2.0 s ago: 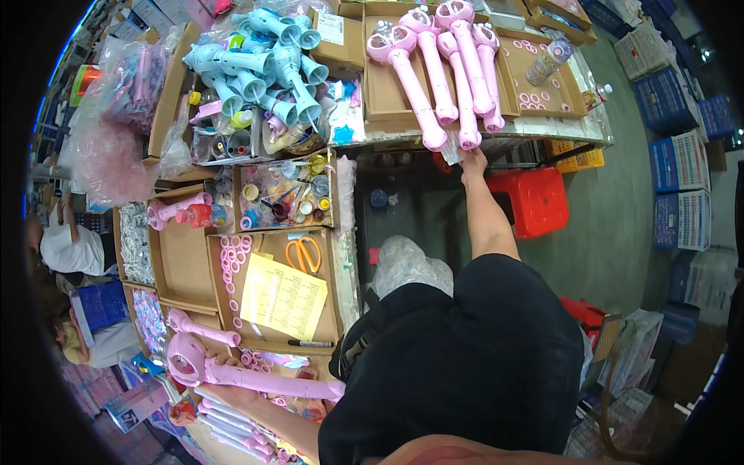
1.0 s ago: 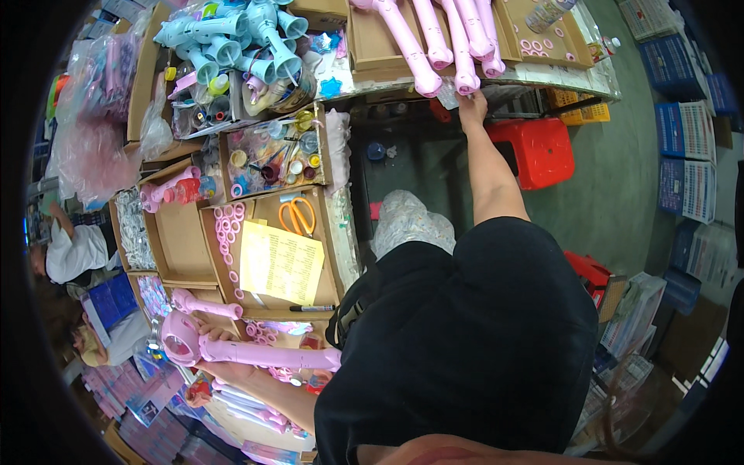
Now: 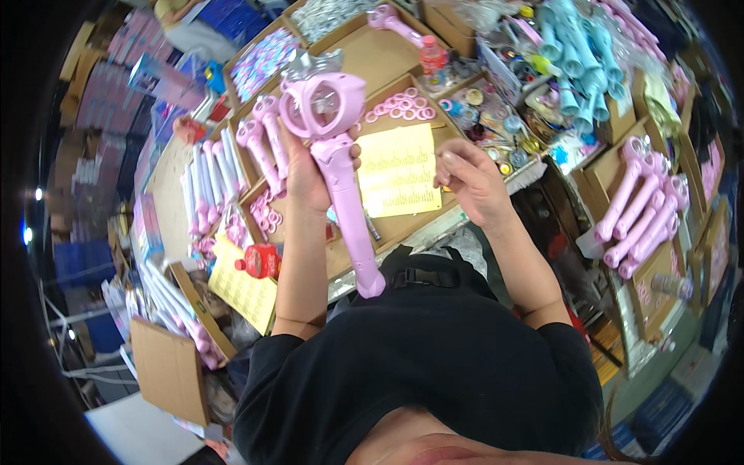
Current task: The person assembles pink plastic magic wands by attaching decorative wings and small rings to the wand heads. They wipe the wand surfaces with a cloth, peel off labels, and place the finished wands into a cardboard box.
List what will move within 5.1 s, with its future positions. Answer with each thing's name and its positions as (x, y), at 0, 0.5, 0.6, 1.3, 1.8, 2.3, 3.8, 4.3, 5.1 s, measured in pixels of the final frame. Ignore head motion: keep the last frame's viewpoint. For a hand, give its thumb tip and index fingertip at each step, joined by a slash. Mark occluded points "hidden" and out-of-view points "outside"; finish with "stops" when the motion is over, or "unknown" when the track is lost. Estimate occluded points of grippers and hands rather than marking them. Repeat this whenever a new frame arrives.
pink magic wand with silver crown: (342, 180) (305, 203) (301, 207) (295, 207) (296, 210) (365, 192) (655, 212) (643, 188) (652, 187)
pink magic wand with silver crown: (621, 195) (621, 195) (621, 195) (621, 195) (621, 195) (621, 195) (625, 189) (616, 177) (615, 161)
left hand: (277, 125)/(340, 116) (239, 164)/(297, 140) (235, 169)/(292, 144) (238, 167)/(288, 139) (243, 166)/(292, 149) (315, 129)/(368, 123) (615, 210)/(604, 195) (599, 208)/(598, 176) (612, 164)/(604, 167)
right hand: (451, 158)/(441, 158) (319, 109)/(302, 151) (309, 109)/(296, 150) (287, 139)/(302, 131) (306, 113)/(310, 127) (373, 293)/(380, 267) (627, 230)/(628, 226) (617, 206)/(617, 204) (632, 209)/(639, 204)

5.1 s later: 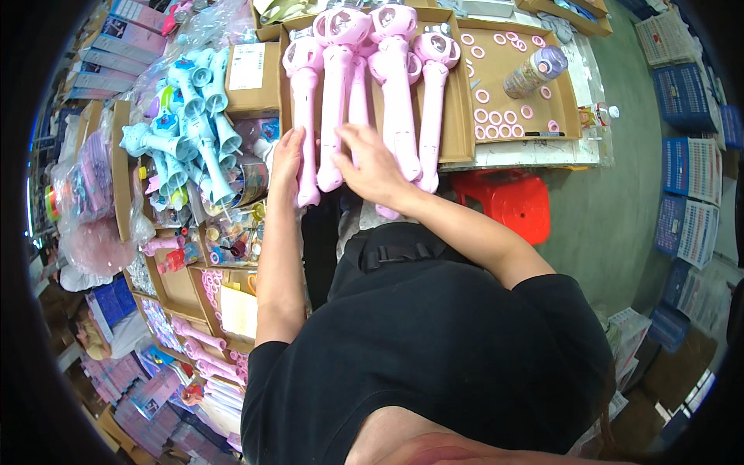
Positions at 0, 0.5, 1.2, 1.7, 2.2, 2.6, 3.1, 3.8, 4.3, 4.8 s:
pink magic wand with silver crown: (335, 95) (345, 116) (331, 125) (333, 119) (433, 67) (444, 84) (437, 87) (425, 85) (315, 136) (318, 150)
pink magic wand with silver crown: (432, 109) (434, 112) (505, 106) (544, 101) (554, 107) (559, 122) (599, 130) (553, 118) stops
pink magic wand with silver crown: (388, 128) (388, 128) (388, 128) (388, 128) (388, 128) (388, 128) (388, 128) (388, 128) (395, 120) (402, 106)
left hand: (302, 128)/(310, 131) (358, 143)/(323, 119) (337, 123)/(330, 121) (340, 120)/(330, 112) (444, 78)/(422, 50) (450, 96)/(423, 67) (438, 100)/(413, 72) (428, 97)/(400, 74) (318, 125)/(303, 124) (323, 138)/(309, 134)
right hand: (341, 154)/(348, 127) (422, 108)/(427, 101) (531, 110)/(484, 94) (568, 136)/(542, 131) (566, 128)/(535, 116) (571, 136)/(536, 124) (584, 128)/(593, 128) (473, 100)/(482, 85) (379, 141)/(386, 123) (385, 129)/(391, 96)

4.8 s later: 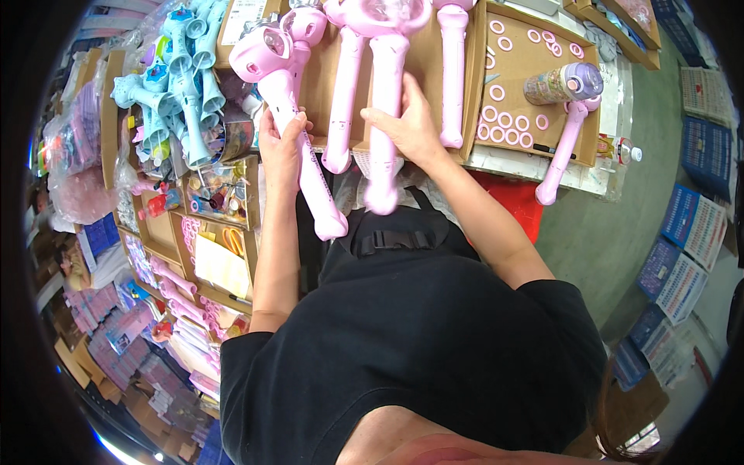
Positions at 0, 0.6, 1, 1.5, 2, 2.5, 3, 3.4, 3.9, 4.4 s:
pink magic wand with silver crown: (292, 128) (302, 121) (346, 106) (390, 88) (361, 142) stops
pink magic wand with silver crown: (386, 99) (409, 92) (495, 82) (645, 76) (351, 72) (259, 41) (243, 68) (189, 97) (141, 129) (166, 110)
left hand: (303, 112)/(292, 103) (318, 114)/(302, 97) (362, 114)/(340, 83) (389, 99)/(366, 73) (284, 9)/outside (391, 40)/(389, 32) (388, 37)/(370, 10) (319, 34)/(368, 4) (310, 26)/(358, 10) (314, 33)/(377, 26)
right hand: (372, 112)/(389, 75) (395, 106)/(417, 65) (448, 107)/(432, 71) (511, 98)/(445, 76) (406, 118)/(364, 124) (376, 139)/(395, 104) (372, 143)/(391, 123) (367, 148)/(385, 127) (359, 141)/(376, 117) (354, 142)/(370, 115)

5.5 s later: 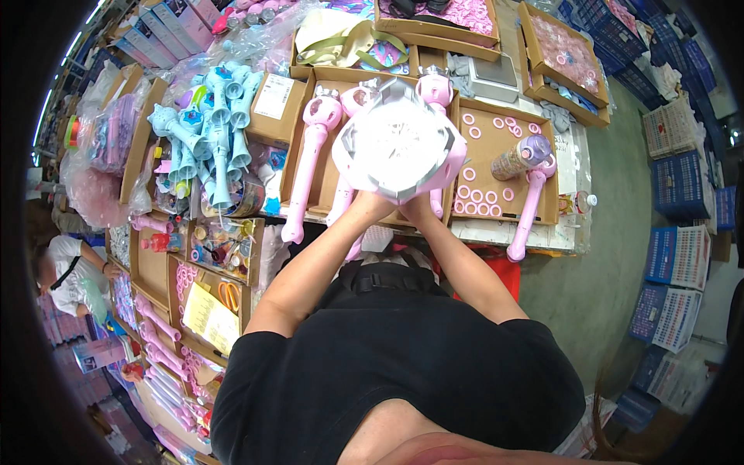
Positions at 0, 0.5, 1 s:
pink magic wand with silver crown: (398, 145) (345, 136) (339, 122)
left hand: (411, 177)/(409, 164) (310, 71)/(351, 81) (271, 86)/(339, 76)
right hand: (389, 180)/(392, 170) (373, 228)/(356, 198) (390, 227)/(366, 194)

